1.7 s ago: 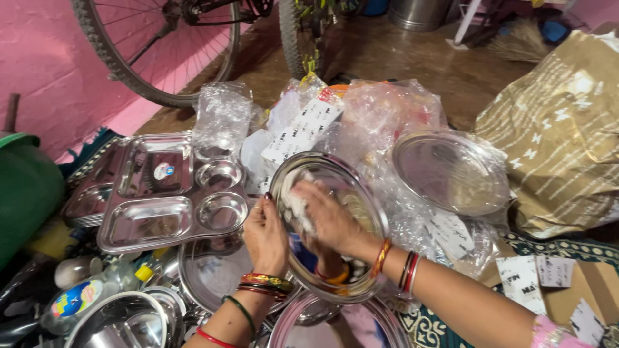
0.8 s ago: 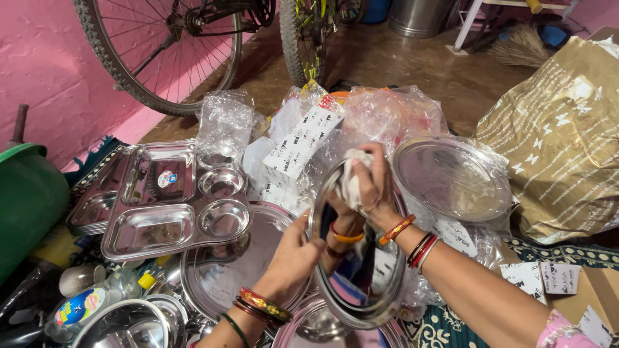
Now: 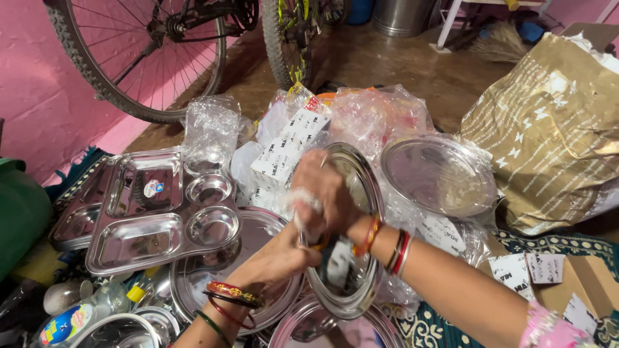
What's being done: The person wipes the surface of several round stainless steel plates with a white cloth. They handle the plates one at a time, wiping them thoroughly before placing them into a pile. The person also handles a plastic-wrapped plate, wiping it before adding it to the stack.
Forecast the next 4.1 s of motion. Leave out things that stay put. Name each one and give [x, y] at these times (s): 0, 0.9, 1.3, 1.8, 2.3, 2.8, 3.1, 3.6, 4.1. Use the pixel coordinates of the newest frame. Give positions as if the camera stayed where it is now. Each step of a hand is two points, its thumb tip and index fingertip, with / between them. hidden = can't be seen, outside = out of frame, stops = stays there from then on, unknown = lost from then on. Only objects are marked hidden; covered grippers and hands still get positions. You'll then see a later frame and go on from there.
round steel plate: [340, 230] [327, 213] [299, 209] [314, 214] [308, 218] [302, 208] [291, 200] [303, 175] [293, 197]
white cloth: [304, 207] [281, 194] [329, 208] [304, 262] [271, 257] [339, 190] [292, 257] [379, 171] [338, 185]
left hand: [314, 259]/[321, 218] [267, 215]/[290, 207] [237, 214]/[261, 203] [235, 206]/[263, 201] [232, 213]/[259, 203] [236, 202]/[259, 199] [229, 196]/[253, 186] [238, 190]/[222, 185] [211, 188]/[248, 185]
right hand: [301, 203]/[300, 197] [281, 209]/[288, 182] [336, 215]/[341, 198] [322, 280]/[300, 274] [295, 264]/[271, 237] [351, 192]/[345, 177] [292, 272]/[288, 243] [375, 137]/[370, 151] [340, 187]/[344, 165]

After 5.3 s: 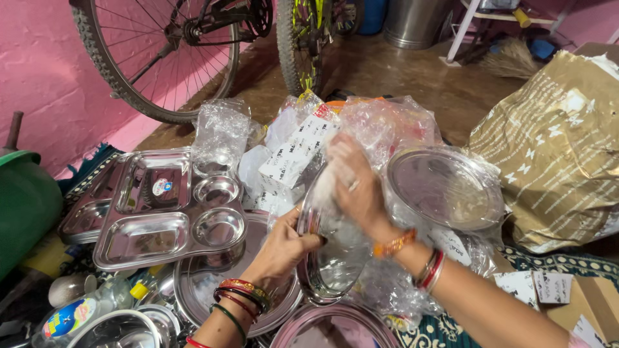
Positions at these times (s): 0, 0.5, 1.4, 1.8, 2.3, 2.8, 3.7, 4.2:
round steel plate: [336, 230] [347, 214] [316, 185] [340, 222] [334, 215] [329, 208] [344, 247] [331, 218]
white cloth: [331, 182] [388, 163] [344, 209] [344, 173] [301, 210] [296, 234] [383, 171] [309, 230]
left hand: [316, 245]/[322, 217] [323, 257]/[337, 213] [306, 213]/[304, 189] [311, 213]/[324, 207] [288, 208]/[314, 204] [280, 208]/[307, 208] [321, 286]/[340, 250] [296, 217]/[311, 208]
right hand: [335, 174]/[326, 152] [391, 146]/[384, 137] [351, 210]/[350, 197] [352, 160]/[356, 140] [308, 211]/[302, 178] [306, 226]/[294, 198] [380, 159]/[373, 165] [317, 219]/[313, 193]

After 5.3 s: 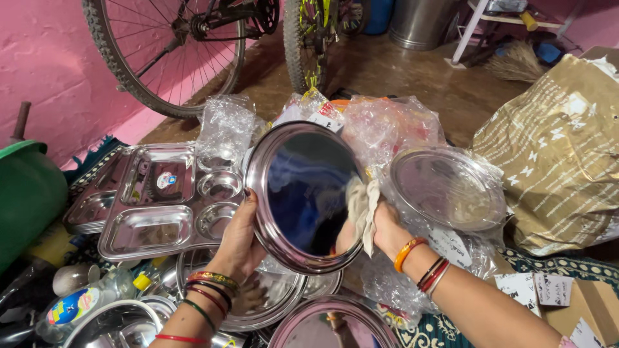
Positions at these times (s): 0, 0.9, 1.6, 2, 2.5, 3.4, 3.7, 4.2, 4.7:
round steel plate: [307, 197] [289, 233] [242, 230] [273, 235] [189, 225] [130, 208] [191, 187] [327, 199] [358, 212]
white cloth: [368, 213] [291, 234] [282, 235] [284, 222] [324, 247] [303, 232] [323, 227] [391, 241] [430, 249]
clear plastic bag: hidden hidden hidden hidden [291, 244] [268, 251] [276, 262] [253, 247] [257, 246]
left hand: [252, 191]/[268, 195] [225, 212]/[247, 210] [174, 228]/[210, 220] [215, 221]/[233, 214] [110, 225]/[147, 216] [7, 253]/[49, 214] [94, 221]/[123, 194] [316, 296]/[299, 261] [306, 289]/[297, 278]
right hand: [372, 191]/[360, 193] [290, 227]/[290, 200] [288, 239]/[281, 214] [294, 222]/[284, 208] [313, 262]/[319, 225] [292, 220]/[286, 210] [313, 183]/[287, 204] [369, 207]/[365, 214] [405, 216]/[408, 228]

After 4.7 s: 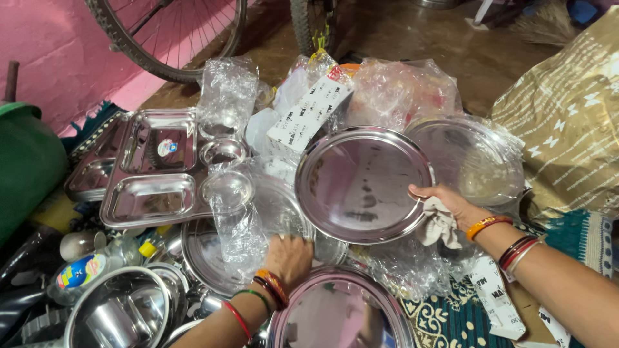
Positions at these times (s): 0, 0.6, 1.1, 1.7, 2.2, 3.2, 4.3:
round steel plate: [365, 185] [399, 152] [412, 185] [379, 237] [376, 190] [335, 189] [337, 182]
white cloth: [438, 223] [454, 216] [492, 229] [474, 241] [452, 233] [403, 239] [399, 236]
clear plastic bag: [259, 217] [277, 86] [280, 142] [278, 152] [250, 152] [263, 140] [309, 150]
left hand: [310, 261]/[300, 250] [281, 75]/[281, 78] [309, 155]/[305, 159] [315, 165]/[315, 163] [289, 180]/[296, 162] [327, 180]/[332, 174] [342, 175]/[345, 165]
right hand: [414, 189]/[417, 202] [447, 175]/[439, 179] [467, 192]/[457, 196] [437, 212]/[444, 208] [428, 197]/[426, 208] [386, 198]/[389, 211] [384, 200]/[383, 209]

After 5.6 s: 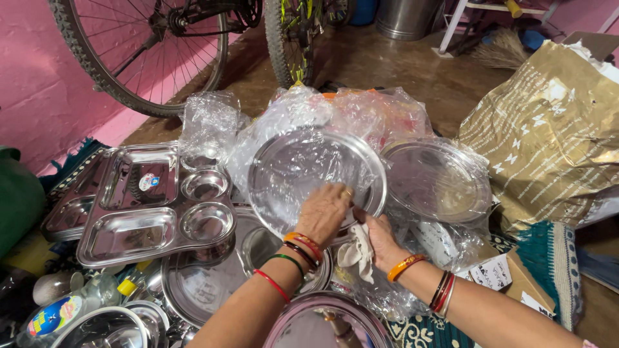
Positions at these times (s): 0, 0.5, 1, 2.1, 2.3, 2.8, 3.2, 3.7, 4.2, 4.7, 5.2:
round steel plate: [317, 186] [328, 169] [309, 188] [324, 165] [323, 169] [370, 166] [416, 164] [439, 169] [432, 175] stops
white cloth: [357, 251] [351, 239] [387, 229] [386, 234] [397, 250] [419, 240] [445, 231] [457, 234] [421, 236] [348, 298] [370, 262]
clear plastic bag: [295, 155] [311, 156] [307, 181] [322, 163] [323, 167] [369, 164] [419, 163] [441, 168] [434, 174] stops
round steel plate: [327, 327] [327, 327] [327, 327] [327, 327] [327, 327] [327, 327] [327, 327] [327, 327] [327, 327] [329, 337] [334, 305]
round steel plate: [226, 271] [226, 271] [226, 271] [226, 271] [226, 271] [226, 271] [226, 271] [226, 271] [226, 271] [230, 266] [247, 233]
left hand: [339, 208]/[348, 191] [299, 190]/[280, 192] [261, 196]/[253, 209] [295, 193]/[293, 202] [281, 189]/[283, 197] [332, 186]/[316, 185] [384, 198]/[373, 181] [395, 196]/[387, 173] [337, 200]/[347, 188] [285, 248]/[291, 240] [295, 225]/[289, 230]
right hand: [357, 209]/[354, 221] [360, 194]/[358, 209] [381, 187]/[386, 178] [396, 188]/[373, 208] [381, 206]/[365, 218] [405, 206]/[412, 213] [447, 197]/[446, 205] [465, 201]/[464, 214] [410, 204]/[412, 195] [329, 284]/[328, 276] [354, 241]/[354, 240]

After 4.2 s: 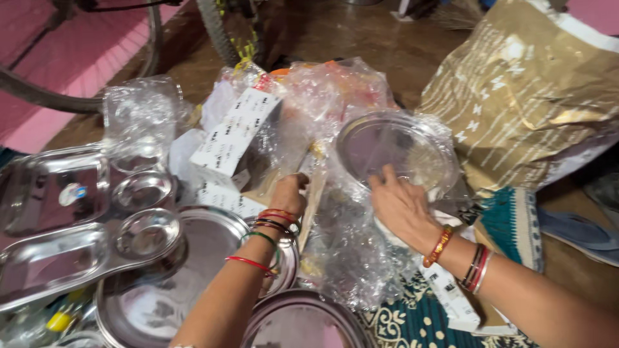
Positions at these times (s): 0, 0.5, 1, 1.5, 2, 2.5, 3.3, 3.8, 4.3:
white cloth: [389, 232] [314, 308] [338, 261] [354, 236] [319, 211] [212, 223] [222, 173] [290, 216] [245, 233]
round steel plate: [305, 326] outside [299, 311] [325, 284] [246, 251] [193, 217] [247, 237] [234, 234] [250, 242]
round steel plate: [179, 285] [179, 286] [185, 253] [176, 267] [117, 331] stops
left hand: [296, 195]/[307, 180] [242, 257]/[249, 245] [248, 232]/[244, 237] [235, 219]/[247, 233] [165, 223]/[188, 215] [125, 196]/[153, 190] [177, 208]/[207, 198] [165, 215]/[193, 205] [178, 220]/[209, 209]
right hand: [374, 196]/[377, 186] [292, 295]/[291, 285] [318, 240]/[319, 238] [341, 212]/[342, 209] [323, 177]/[326, 193] [223, 235]/[203, 223] [240, 189]/[222, 160] [296, 199]/[304, 187] [259, 209]/[265, 188]

